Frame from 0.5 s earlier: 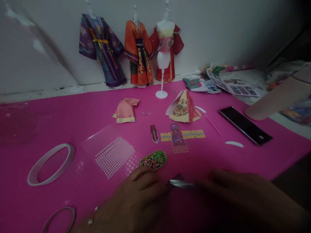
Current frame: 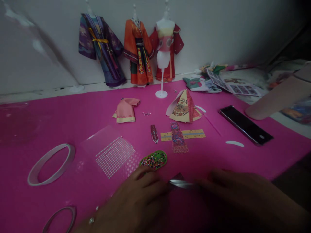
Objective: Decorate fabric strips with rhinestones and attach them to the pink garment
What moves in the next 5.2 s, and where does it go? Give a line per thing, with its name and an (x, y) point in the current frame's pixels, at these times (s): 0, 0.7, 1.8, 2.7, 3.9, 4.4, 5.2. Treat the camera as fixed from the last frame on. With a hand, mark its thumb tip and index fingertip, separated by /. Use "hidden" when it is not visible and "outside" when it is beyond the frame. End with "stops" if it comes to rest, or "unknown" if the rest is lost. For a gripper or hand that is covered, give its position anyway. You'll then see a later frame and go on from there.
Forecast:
red-handled scissors: (195, 186) (195, 186) (194, 174) (191, 172) (188, 173) stops
left hand: (171, 203)/(173, 210) (170, 204)/(172, 211) (148, 171)/(153, 157) (151, 172)/(153, 159) (151, 174)/(154, 160) (152, 173)/(154, 159) (150, 177)/(158, 162)
right hand: (224, 195)/(203, 192) (223, 195)/(200, 190) (212, 185)/(195, 176) (211, 181)/(195, 179) (203, 177)/(189, 174) (201, 175)/(189, 174) (203, 176)/(187, 173)

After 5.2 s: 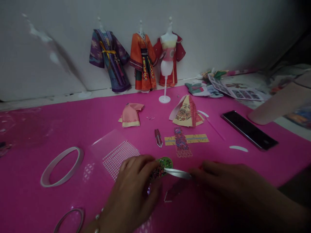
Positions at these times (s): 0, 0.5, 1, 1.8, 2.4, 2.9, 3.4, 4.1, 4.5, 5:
red-handled scissors: (190, 177) (185, 178) (200, 182) (202, 191) (198, 180) (192, 171) (191, 169) (172, 139) (174, 134) (173, 135)
left hand: (155, 180)/(163, 166) (155, 178)/(165, 169) (164, 186)/(169, 177) (177, 204)/(179, 205) (173, 200)/(176, 203) (152, 172)/(154, 169) (151, 172)/(159, 169) (154, 176)/(159, 165) (155, 174)/(156, 160) (157, 178)/(157, 162)
right hand: (207, 180)/(192, 177) (208, 183)/(188, 180) (221, 189)/(203, 185) (227, 200)/(208, 197) (219, 189)/(203, 187) (206, 176)/(195, 174) (206, 175)/(192, 174) (173, 145)/(166, 133) (175, 144)/(170, 131) (176, 145)/(171, 133)

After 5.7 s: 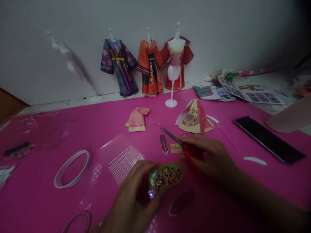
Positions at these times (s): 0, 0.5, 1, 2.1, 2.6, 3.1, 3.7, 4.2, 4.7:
red-handled scissors: (182, 144) (182, 144) (182, 144) (192, 187) (192, 185) stops
right hand: (183, 154)/(178, 141) (184, 153)/(178, 141) (183, 154)/(178, 142) (215, 189)/(195, 186) (212, 185)/(192, 182) (210, 182)/(193, 181) (210, 184)/(192, 181) (207, 183)/(191, 180) (203, 184)/(191, 181)

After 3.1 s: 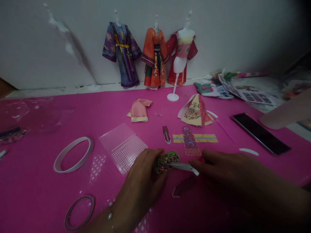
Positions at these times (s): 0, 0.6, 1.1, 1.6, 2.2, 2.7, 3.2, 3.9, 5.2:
red-handled scissors: (193, 170) (192, 170) (192, 169) (192, 169) (191, 170) (191, 170) (200, 178) (212, 189) (211, 189)
left hand: (163, 170)/(164, 153) (164, 170)/(166, 153) (163, 171)/(165, 153) (163, 170)/(165, 153) (163, 170)/(165, 153) (163, 169)/(165, 153) (163, 169)/(166, 154) (167, 171)/(170, 158) (189, 205)/(190, 207)
right hand: (211, 167)/(194, 167) (211, 169)/(193, 167) (208, 168)/(192, 166) stops

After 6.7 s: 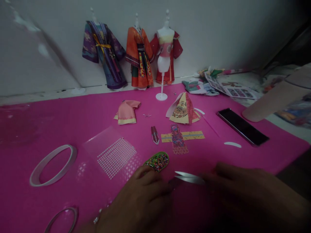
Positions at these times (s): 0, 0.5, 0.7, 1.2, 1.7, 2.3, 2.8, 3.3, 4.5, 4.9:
red-handled scissors: (202, 181) (197, 178) (193, 178) (183, 174) (182, 174) (184, 173) (183, 173) (183, 174) (195, 176) (199, 185)
left hand: (172, 200)/(179, 206) (151, 177)/(156, 161) (150, 175)/(155, 161) (149, 174)/(157, 160) (150, 175)/(157, 160) (151, 175)/(157, 159) (152, 175)/(157, 160) (151, 174)/(157, 160) (150, 175)/(157, 160) (164, 197)/(179, 198)
right hand: (224, 193)/(203, 183) (218, 189)/(197, 181) (213, 187)/(194, 181) (202, 177)/(183, 175) (200, 175)/(182, 174) (198, 176)/(181, 175) (199, 175)/(182, 173) (200, 176)/(182, 174) (214, 186)/(197, 181) (224, 196)/(201, 186)

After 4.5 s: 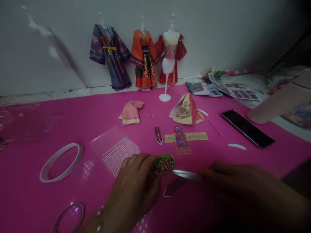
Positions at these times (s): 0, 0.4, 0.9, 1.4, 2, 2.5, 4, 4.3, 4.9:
red-handled scissors: (199, 177) (203, 186) (202, 185) (201, 185) (201, 185) (202, 185) (189, 159) stops
left hand: (154, 174)/(162, 160) (168, 196)/(184, 197) (182, 206)/(183, 201) (183, 210)/(182, 202) (183, 206)/(184, 200) (182, 205)/(185, 200) (154, 174)/(161, 161) (155, 173)/(161, 160) (155, 174)/(157, 155)
right hand: (218, 188)/(201, 181) (228, 197)/(205, 187) (228, 196)/(204, 187) (230, 194)/(202, 184) (227, 195)/(202, 186) (228, 196)/(205, 188) (195, 165)/(185, 153) stops

